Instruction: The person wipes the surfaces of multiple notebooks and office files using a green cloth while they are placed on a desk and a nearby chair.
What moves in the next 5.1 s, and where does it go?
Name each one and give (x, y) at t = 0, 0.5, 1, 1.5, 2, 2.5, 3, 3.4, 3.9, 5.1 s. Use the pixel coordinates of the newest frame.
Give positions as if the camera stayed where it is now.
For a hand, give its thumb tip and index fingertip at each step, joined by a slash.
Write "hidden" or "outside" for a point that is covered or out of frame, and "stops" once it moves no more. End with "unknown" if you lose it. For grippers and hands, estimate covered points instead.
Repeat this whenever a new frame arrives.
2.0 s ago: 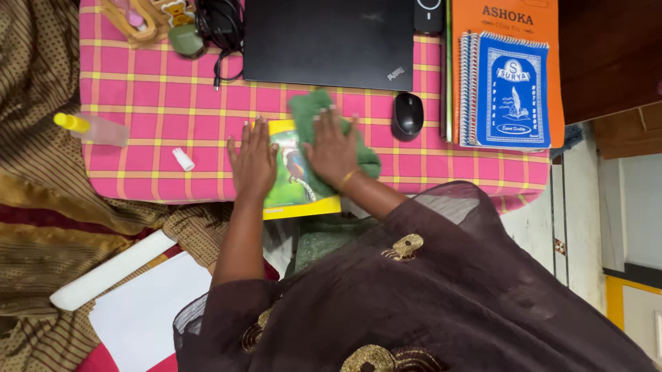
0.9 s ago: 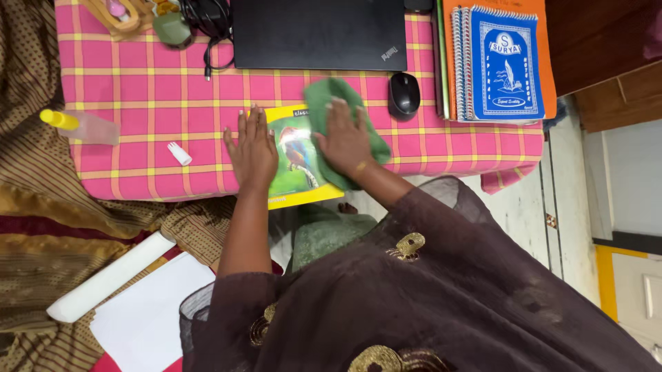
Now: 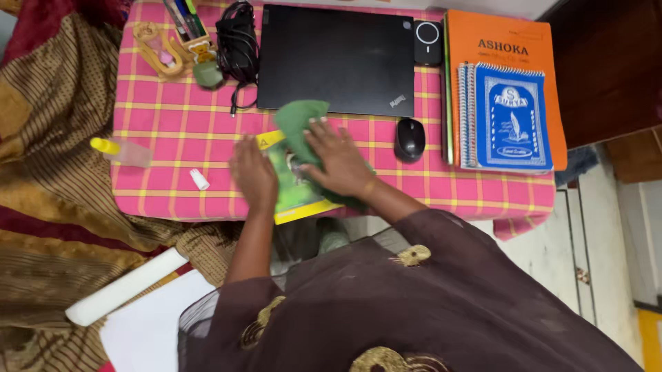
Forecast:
green cloth: (317, 147) (339, 179) (376, 145) (377, 159) (377, 159) (377, 159) (377, 159) (377, 159) (377, 160) (358, 172)
clear spray bottle with yellow nozzle: (124, 151) (124, 151) (121, 136) (292, 154) (321, 164) (318, 175) (316, 177) (296, 200) (217, 131) (217, 139)
left hand: (263, 154)/(251, 135) (170, 152)/(122, 151) (147, 146)/(87, 139) (306, 177)/(274, 156) (338, 199)/(294, 162) (291, 195)/(258, 174) (303, 201)/(285, 182) (314, 213)/(298, 181) (231, 138)/(208, 117) (293, 165)/(271, 142)
right hand: (306, 169)/(309, 132) (347, 187)/(341, 177) (369, 177)/(379, 151) (291, 177)/(299, 123) (310, 173)/(311, 130) (316, 188)/(303, 155) (309, 190)/(300, 152) (295, 203)/(295, 166) (341, 166)/(344, 161) (311, 188)/(305, 178)

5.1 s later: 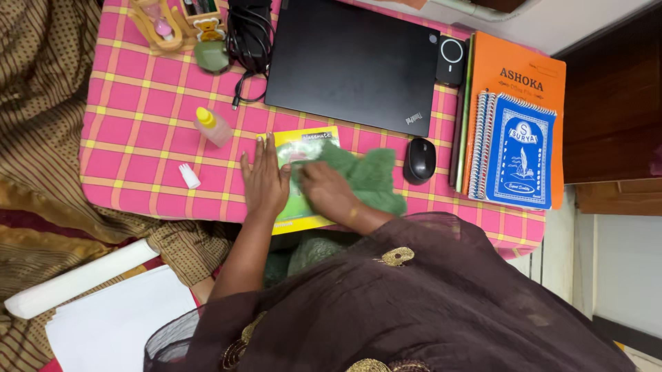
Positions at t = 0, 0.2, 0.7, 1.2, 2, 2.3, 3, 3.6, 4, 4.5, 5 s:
green cloth: (358, 178) (347, 164) (348, 166) (354, 166) (343, 165) (343, 171) (343, 168) (338, 184) (337, 190) (356, 209) (361, 201)
left hand: (290, 163)/(269, 136) (291, 164)/(268, 136) (291, 163)/(267, 136) (290, 162)/(266, 136) (284, 162)/(266, 136) (281, 158)/(256, 132) (283, 160)/(264, 135) (276, 159)/(263, 134) (270, 158)/(263, 133) (282, 158)/(262, 135) (278, 157)/(262, 134)
right hand: (306, 188)/(301, 176) (298, 158)/(292, 142) (304, 152)/(301, 133) (314, 140)/(312, 125) (300, 142)/(297, 131) (283, 171)/(278, 151) (296, 156)/(291, 134) (288, 160)/(282, 140) (286, 195)/(282, 186) (309, 217)/(300, 197) (325, 183)/(322, 175)

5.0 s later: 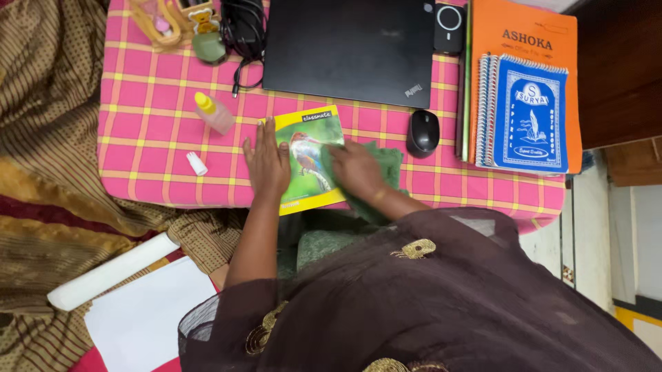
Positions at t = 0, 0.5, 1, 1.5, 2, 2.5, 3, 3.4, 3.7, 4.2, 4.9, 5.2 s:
yellow Classmate notebook with bird cover: (304, 160) (307, 156) (310, 160) (310, 159) (311, 158) (311, 160) (315, 172) (314, 161) (312, 153) stops
green cloth: (370, 178) (371, 164) (380, 163) (383, 165) (373, 178) (326, 156) (332, 172) (360, 167) (348, 172) (401, 185) (389, 178) (402, 193)
left hand: (286, 142)/(269, 121) (290, 143)/(270, 120) (290, 151)/(289, 130) (290, 150)/(287, 130) (279, 150)/(276, 126) (259, 142)/(246, 118) (280, 152)/(281, 134) (281, 142)/(276, 116) (276, 133)/(273, 112) stops
right hand: (334, 164)/(331, 157) (335, 131)/(334, 120) (346, 126)/(340, 114) (353, 129)/(351, 124) (341, 146)/(335, 144) (280, 163)/(274, 138) (303, 200)/(288, 187) (324, 174)/(313, 160) (310, 193)/(290, 179) (384, 187)/(374, 180) (360, 185)/(346, 170) (385, 185)/(384, 178)

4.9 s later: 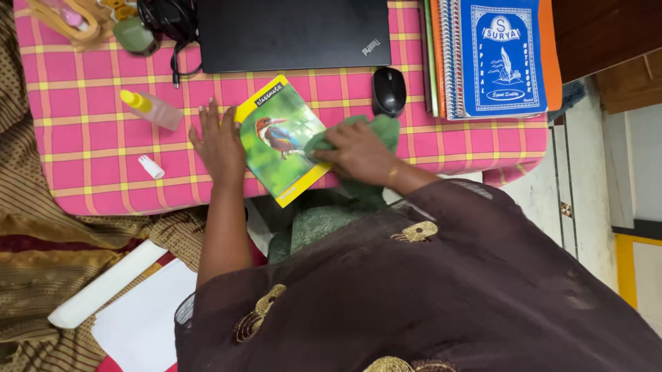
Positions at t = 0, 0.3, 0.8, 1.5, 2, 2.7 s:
yellow Classmate notebook with bird cover: (281, 139) (282, 142) (276, 134) (462, 41) (496, 70) (501, 66)
green cloth: (362, 155) (382, 166) (391, 167) (408, 153) (410, 161) (403, 168)
left hand: (237, 126)/(232, 109) (235, 126)/(230, 110) (216, 120)/(212, 112) (387, 110)/(375, 76) (409, 170)/(412, 134) (392, 165)/(400, 153)
right hand: (335, 167)/(317, 154) (363, 162)/(361, 154) (365, 162)/(360, 143) (504, 79)/(518, 49) (526, 100)/(534, 78) (500, 92)/(524, 74)

